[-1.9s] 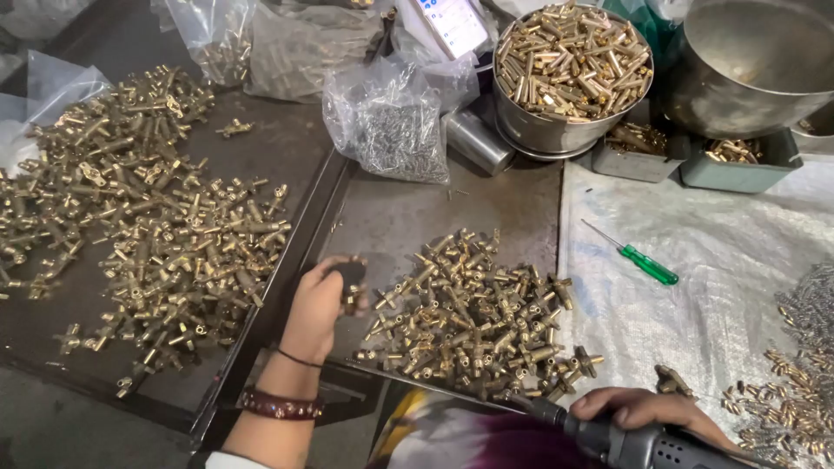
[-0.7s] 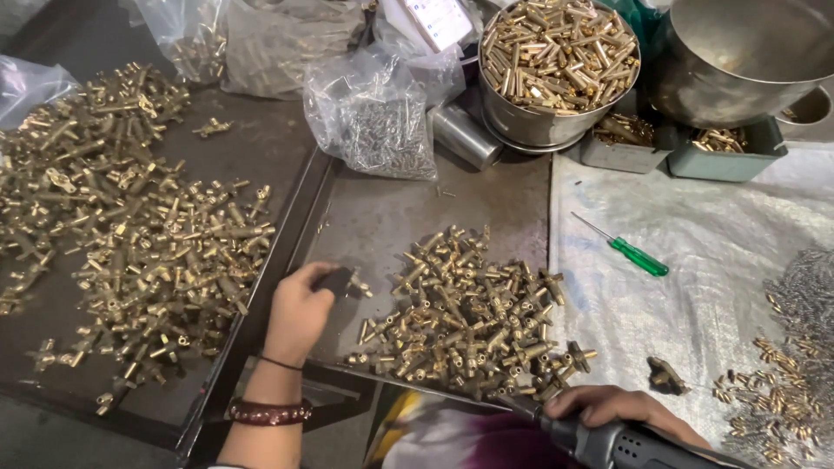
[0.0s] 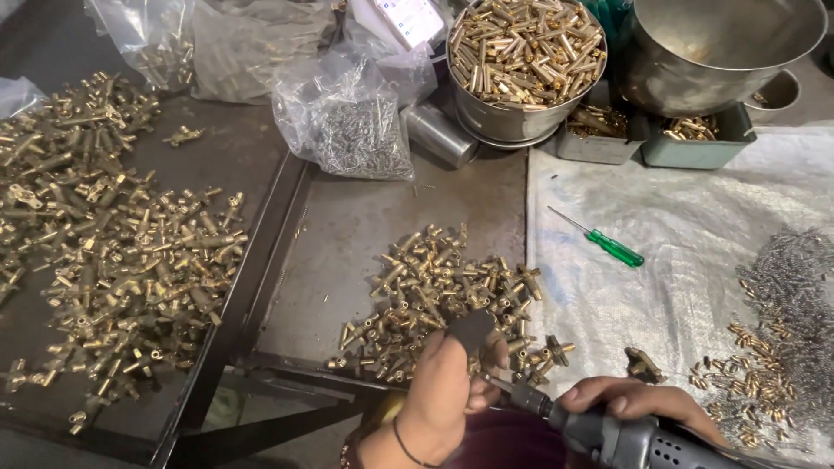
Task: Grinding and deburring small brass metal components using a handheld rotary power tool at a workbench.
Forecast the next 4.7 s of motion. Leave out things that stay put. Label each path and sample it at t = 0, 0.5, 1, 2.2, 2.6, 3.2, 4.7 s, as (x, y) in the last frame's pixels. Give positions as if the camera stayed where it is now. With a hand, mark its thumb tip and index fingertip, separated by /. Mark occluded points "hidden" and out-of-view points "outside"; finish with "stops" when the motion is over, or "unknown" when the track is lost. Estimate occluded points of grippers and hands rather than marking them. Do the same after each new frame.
grey handheld rotary power tool: (625, 440) (582, 457) (597, 450) hidden (554, 420) (613, 438) (584, 434)
brass valve fitting: (480, 366) (495, 379) hidden hidden hidden hidden hidden
brass valve fitting: hidden hidden hidden (431, 275) (425, 270) (466, 363) hidden
left hand: (479, 325)/(497, 356) (494, 348)/(516, 361) (374, 323)/(371, 317) (422, 274)/(433, 255) (425, 274)/(436, 275) (470, 320)/(494, 360) (364, 304)/(363, 281)
right hand: (691, 439)/(623, 408) outside/(575, 464) outside/(611, 462) unknown

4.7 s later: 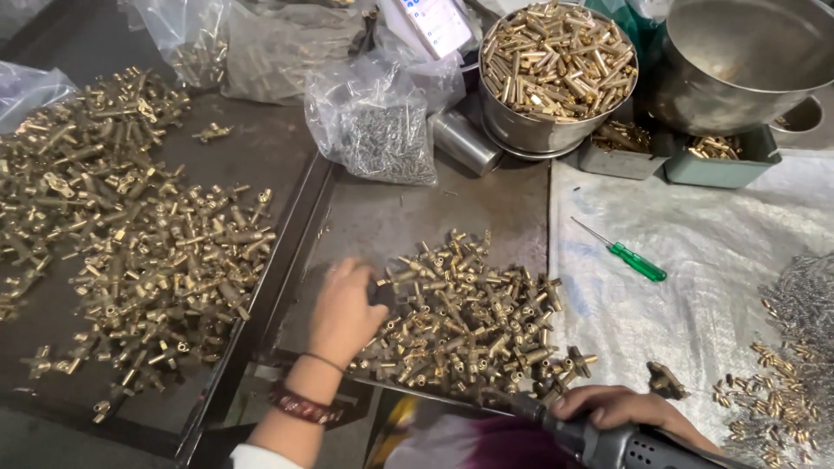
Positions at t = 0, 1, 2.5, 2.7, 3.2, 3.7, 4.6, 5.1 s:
grey handheld rotary power tool: (605, 443) (624, 449) (592, 450) (593, 446) (612, 430) (626, 426) (637, 448) (610, 463)
brass valve fitting: (388, 281) (483, 368) hidden hidden hidden hidden hidden hidden
brass valve fitting: hidden hidden hidden (405, 251) (439, 316) (500, 364) (501, 379) (512, 389)
left hand: (377, 306)/(377, 282) (476, 315)/(505, 358) (408, 259)/(393, 265) (398, 265)/(395, 247) (438, 297)/(444, 291) (495, 330)/(510, 356) (494, 327)/(519, 350) (507, 362)/(538, 368)
right hand: (632, 436)/(598, 422) (696, 434)/(623, 415) (673, 460)/(584, 444) (633, 445)/(586, 434) (681, 430)/(609, 394) (602, 453)/(615, 386) (693, 443)/(631, 411) outside

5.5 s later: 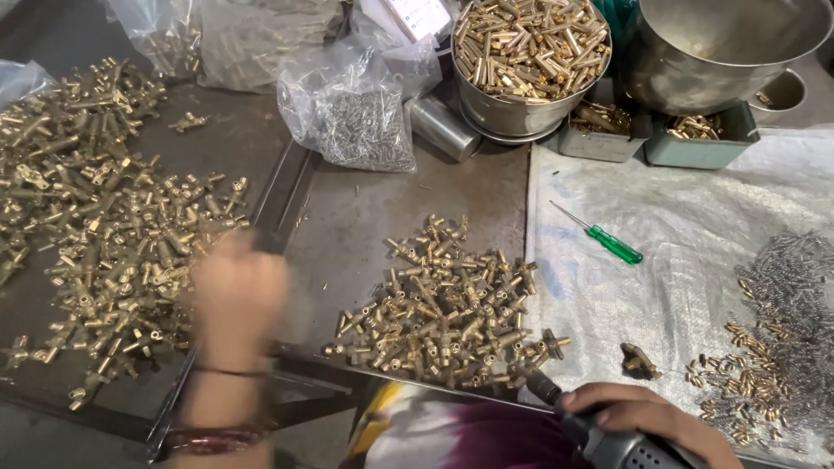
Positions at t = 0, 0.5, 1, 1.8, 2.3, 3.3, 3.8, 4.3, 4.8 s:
grey handheld rotary power tool: (610, 446) (580, 447) (575, 429) (631, 422) (639, 419) (637, 390) (630, 406) (600, 408) (590, 411)
brass valve fitting: hidden (403, 236) (414, 285) (494, 358) (484, 362) (499, 366) (505, 368) (427, 306) (403, 297)
left hand: (267, 259)/(266, 250) (408, 251)/(396, 242) (406, 283)/(414, 268) (497, 322)/(510, 352) (494, 324)/(506, 346) (476, 349)/(514, 343) (489, 354)/(524, 350) (417, 295)/(437, 304) (401, 273)/(416, 265)
right hand: (635, 453)/(602, 418) (600, 455)/(578, 437) (615, 434)/(567, 408) (667, 422)/(621, 386) (680, 417)/(629, 380) (646, 416)/(620, 351) (625, 439)/(611, 368) (581, 437)/(585, 373) (572, 431)/(576, 378)

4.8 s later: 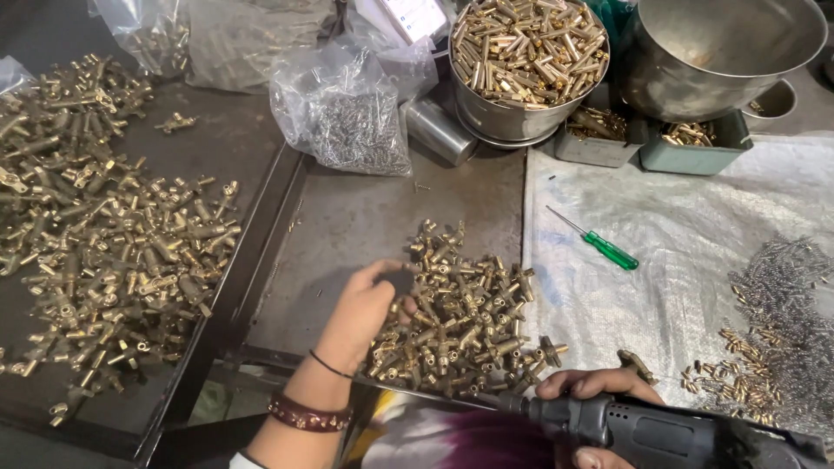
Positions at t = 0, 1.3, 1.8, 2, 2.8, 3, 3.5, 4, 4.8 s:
grey handheld rotary power tool: (594, 422) (585, 428) (577, 427) (575, 429) (571, 429) (571, 431) (568, 425) (571, 426) (596, 450)
brass valve fitting: hidden hidden hidden hidden (370, 247) (371, 251) (350, 237) (379, 290) (482, 379)
left hand: (401, 280)/(416, 273) (435, 254)/(448, 226) (363, 283)/(358, 259) (331, 284)/(335, 252) (356, 271)/(371, 242) (357, 273)/(366, 240) (356, 256)/(361, 233) (383, 262)/(386, 284) (487, 344)/(502, 372)
right hand: (577, 444)/(579, 389) (560, 455)/(571, 400) (557, 457)/(566, 401) (556, 458)/(563, 403) (551, 454)/(558, 404) (551, 455)/(556, 404) (549, 451)/(556, 401) (551, 452)/(559, 400) (642, 456)/(588, 428)

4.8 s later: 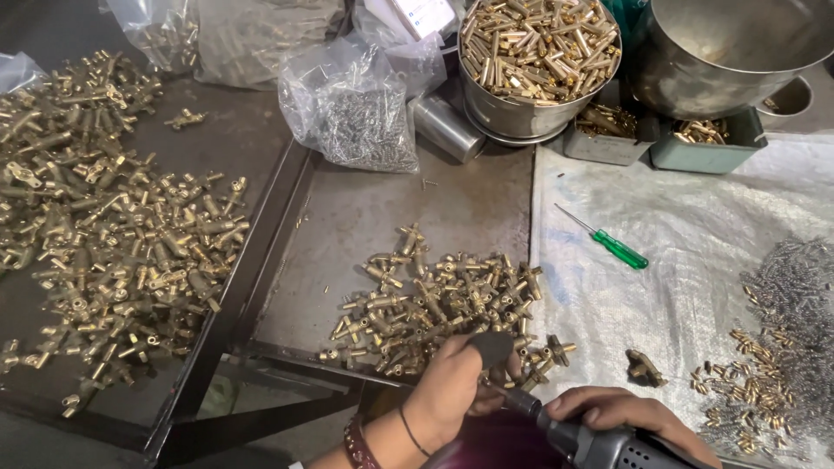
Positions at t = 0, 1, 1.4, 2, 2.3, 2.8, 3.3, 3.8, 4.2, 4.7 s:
grey handheld rotary power tool: (603, 447) (603, 441) (602, 438) (602, 431) (603, 434) (600, 438) (605, 447) (618, 431) (617, 433) (614, 440)
left hand: (495, 341)/(510, 369) (491, 340)/(508, 363) (494, 338)/(509, 363) (494, 340)/(507, 362) (498, 340)/(510, 365) (498, 343)/(513, 366) (500, 337)/(514, 367) (489, 317)/(504, 355) (487, 327)/(504, 352) (490, 333)/(510, 354)
right hand: (650, 453)/(595, 425) (620, 432)/(593, 409) (612, 426)/(594, 409) (605, 456)/(590, 413) (700, 417)/(594, 406) (632, 439)/(593, 412) (645, 454)/(597, 425) (662, 426)/(611, 392) (662, 431)/(610, 398) (647, 438)/(605, 412)

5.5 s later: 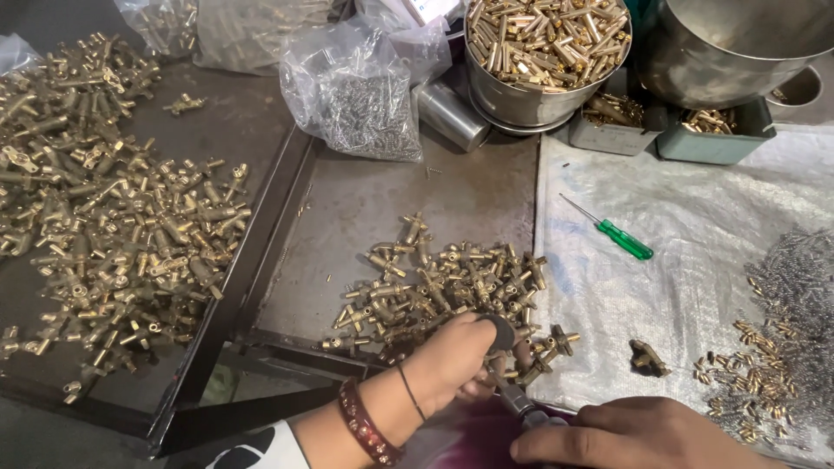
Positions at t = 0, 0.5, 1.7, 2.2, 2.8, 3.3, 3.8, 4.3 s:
grey handheld rotary power tool: (554, 446) (553, 452) (626, 435) hidden hidden hidden (621, 425) (621, 425)
brass valve fitting: (495, 365) (502, 374) (468, 333) (501, 326) (513, 305) (479, 323) (485, 324) (505, 354)
small brass pin: hidden hidden hidden hidden hidden (506, 321) (583, 296) (611, 283)
left hand: (508, 336)/(522, 362) (516, 343)/(530, 373) (472, 295)/(498, 312) (492, 282)/(514, 282) (483, 298)/(507, 283) (475, 280)/(502, 285) (480, 287)/(499, 283) (493, 289)/(538, 299)
right hand: outside/(532, 452) outside (611, 437)/(587, 392) (563, 380)/(547, 345) (510, 337)/(517, 321) (518, 337)/(518, 320) (583, 311)/(583, 292) (614, 305)/(610, 288)

